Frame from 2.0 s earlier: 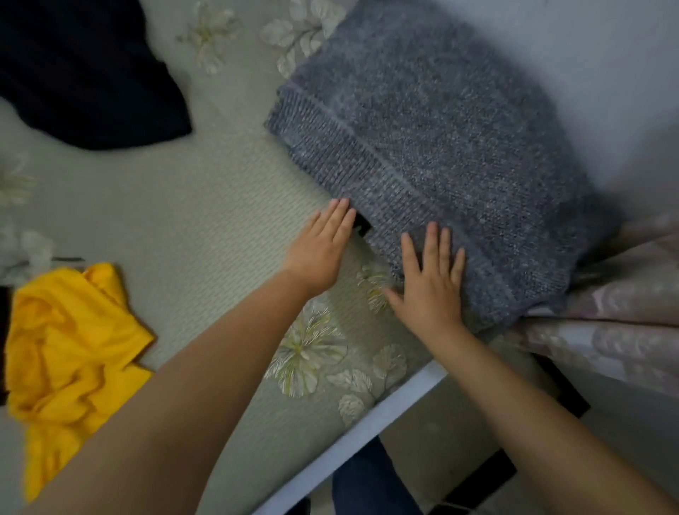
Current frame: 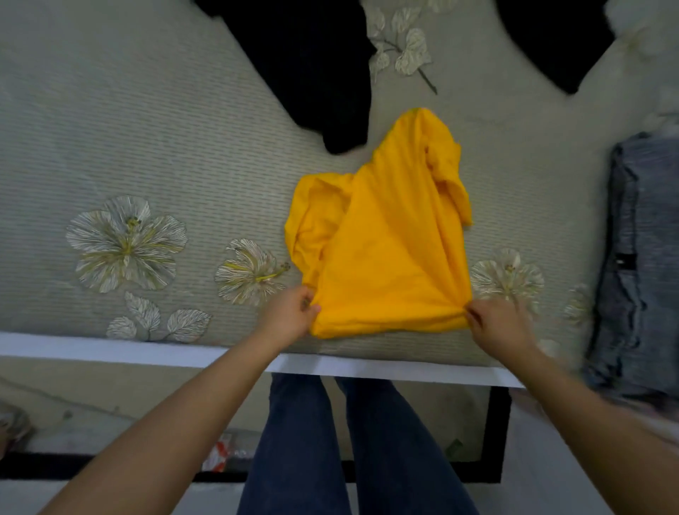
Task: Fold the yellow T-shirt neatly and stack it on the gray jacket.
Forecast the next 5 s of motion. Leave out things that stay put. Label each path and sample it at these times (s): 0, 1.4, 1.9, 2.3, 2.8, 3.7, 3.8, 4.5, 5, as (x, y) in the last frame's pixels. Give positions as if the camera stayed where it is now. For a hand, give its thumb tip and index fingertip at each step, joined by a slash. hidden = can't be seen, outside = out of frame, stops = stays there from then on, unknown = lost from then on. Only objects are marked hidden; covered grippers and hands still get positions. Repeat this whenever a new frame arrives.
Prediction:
yellow T-shirt: (384, 239) (424, 291) (491, 278) outside hidden hidden hidden hidden outside
left hand: (317, 302)/(314, 300) (481, 256)/(496, 243) (567, 203)/(551, 197) outside unknown
right hand: (472, 314)/(470, 319) (526, 359)/(545, 359) (555, 314)/(557, 339) outside unknown

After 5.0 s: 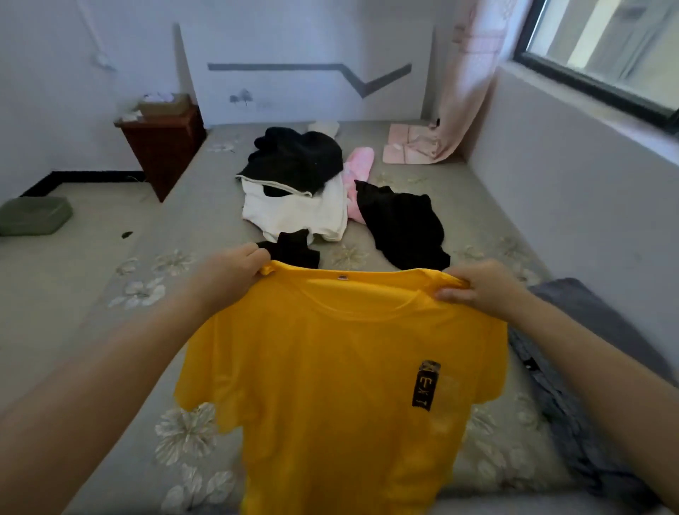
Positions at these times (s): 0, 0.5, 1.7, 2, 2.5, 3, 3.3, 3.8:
yellow T-shirt: (345, 398) (368, 361) (366, 344) (367, 358) (358, 350) (358, 363) (356, 358) (372, 354)
left hand: (259, 267)/(258, 264) (314, 279)/(315, 277) (304, 302)/(300, 296) (308, 319)/(304, 323) (291, 304)/(290, 302) (276, 321)/(269, 322) (270, 300)/(269, 301) (354, 312)/(356, 306)
right hand: (429, 292)/(441, 293) (412, 291)/(419, 292) (376, 308)/(379, 305) (335, 316)/(338, 306) (334, 314)/(340, 306) (334, 315)/(341, 309) (334, 315)/(339, 309) (378, 316)/(376, 314)

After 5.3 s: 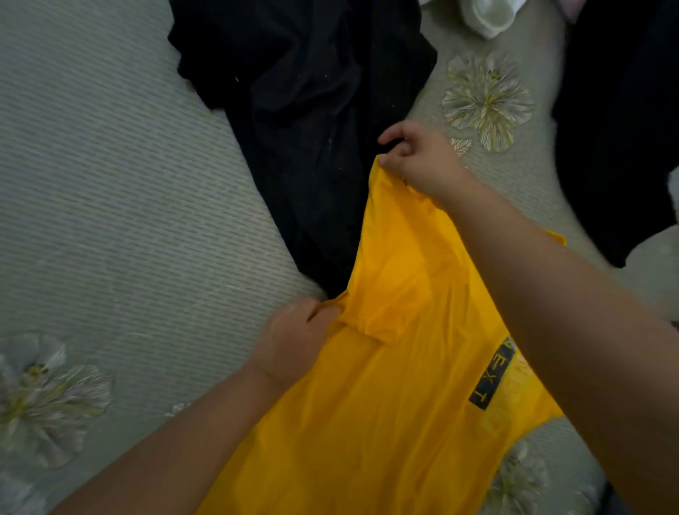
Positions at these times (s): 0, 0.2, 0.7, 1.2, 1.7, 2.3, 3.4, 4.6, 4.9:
yellow T-shirt: (393, 382) (386, 377) (399, 368) (388, 355) (392, 359) (392, 359) (410, 370) (408, 370) (409, 382)
left hand: (333, 316)/(331, 319) (298, 300)/(306, 299) (338, 309)/(335, 281) (430, 211)/(442, 192) (466, 328)/(476, 301) (475, 333)/(461, 293) (486, 338)/(479, 295) (575, 316)/(556, 309) (589, 299)/(595, 277)
right hand: (377, 158)/(375, 143) (381, 139)/(373, 134) (510, 325)/(502, 315) (487, 330)/(505, 308) (495, 337)/(489, 319) (574, 402)/(583, 405) (603, 433)/(612, 454) (517, 428)/(519, 419) (534, 439)/(518, 418)

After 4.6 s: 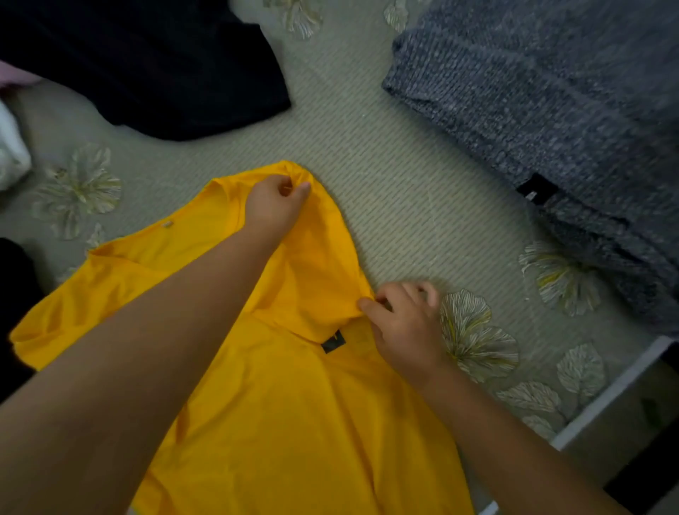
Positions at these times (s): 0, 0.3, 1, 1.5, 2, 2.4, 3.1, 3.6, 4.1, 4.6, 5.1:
yellow T-shirt: (292, 372) (296, 381) (275, 375) (283, 410) (270, 410) (282, 389) (263, 413) (261, 392) (284, 469) outside outside
left hand: (304, 181)/(299, 193) (289, 160)/(279, 137) (287, 495)/(268, 474) outside/(255, 513) outside outside outside outside outside outside outside
right hand: (374, 314)/(366, 307) (387, 308)/(376, 300) (419, 447)/(433, 443) outside/(504, 504) (454, 433)/(450, 369) (497, 495)/(456, 476) (405, 455)/(396, 450) outside/(401, 449) outside outside outside

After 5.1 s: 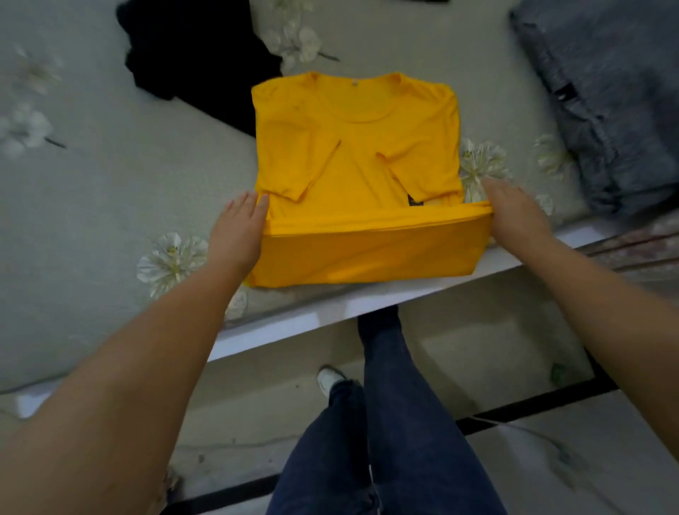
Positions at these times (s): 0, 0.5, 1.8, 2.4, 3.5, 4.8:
yellow T-shirt: (361, 186) (367, 96) (354, 135) (377, 173) (431, 155) (313, 183)
left hand: (246, 222)/(258, 184) (259, 93)/(261, 89) (259, 198)/(267, 203) (284, 267)/(270, 250) (437, 116)/(438, 117) (261, 194)/(278, 180)
right hand: (499, 209)/(487, 175) (468, 87)/(472, 93) (455, 198)/(461, 199) (497, 211)/(500, 209) (488, 200)/(504, 194) (268, 283)/(297, 259)

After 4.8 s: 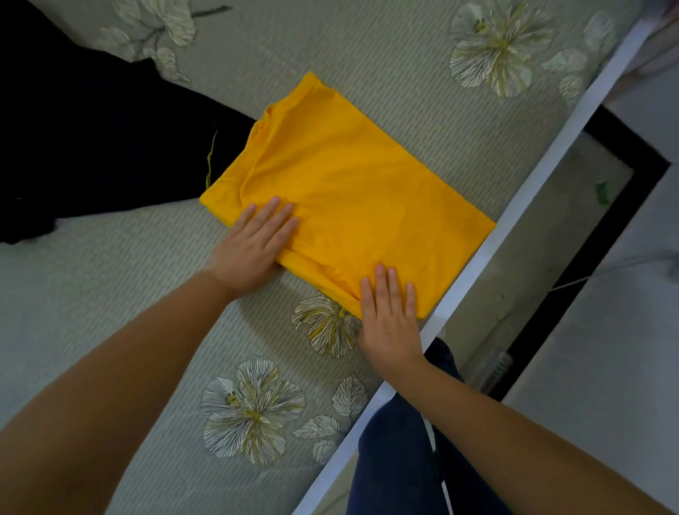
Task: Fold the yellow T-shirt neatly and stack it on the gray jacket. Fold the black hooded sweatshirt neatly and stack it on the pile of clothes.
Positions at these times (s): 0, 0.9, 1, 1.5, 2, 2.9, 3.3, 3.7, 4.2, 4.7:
yellow T-shirt: (350, 202) (378, 161) (408, 125) outside outside hidden hidden hidden hidden hidden
left hand: (284, 260)/(282, 225) (279, 210)/(298, 173) (291, 166)/(317, 131) outside outside unknown
right hand: (368, 346)/(376, 296) (458, 231)/(446, 185) (505, 190)/(501, 133) outside outside unknown

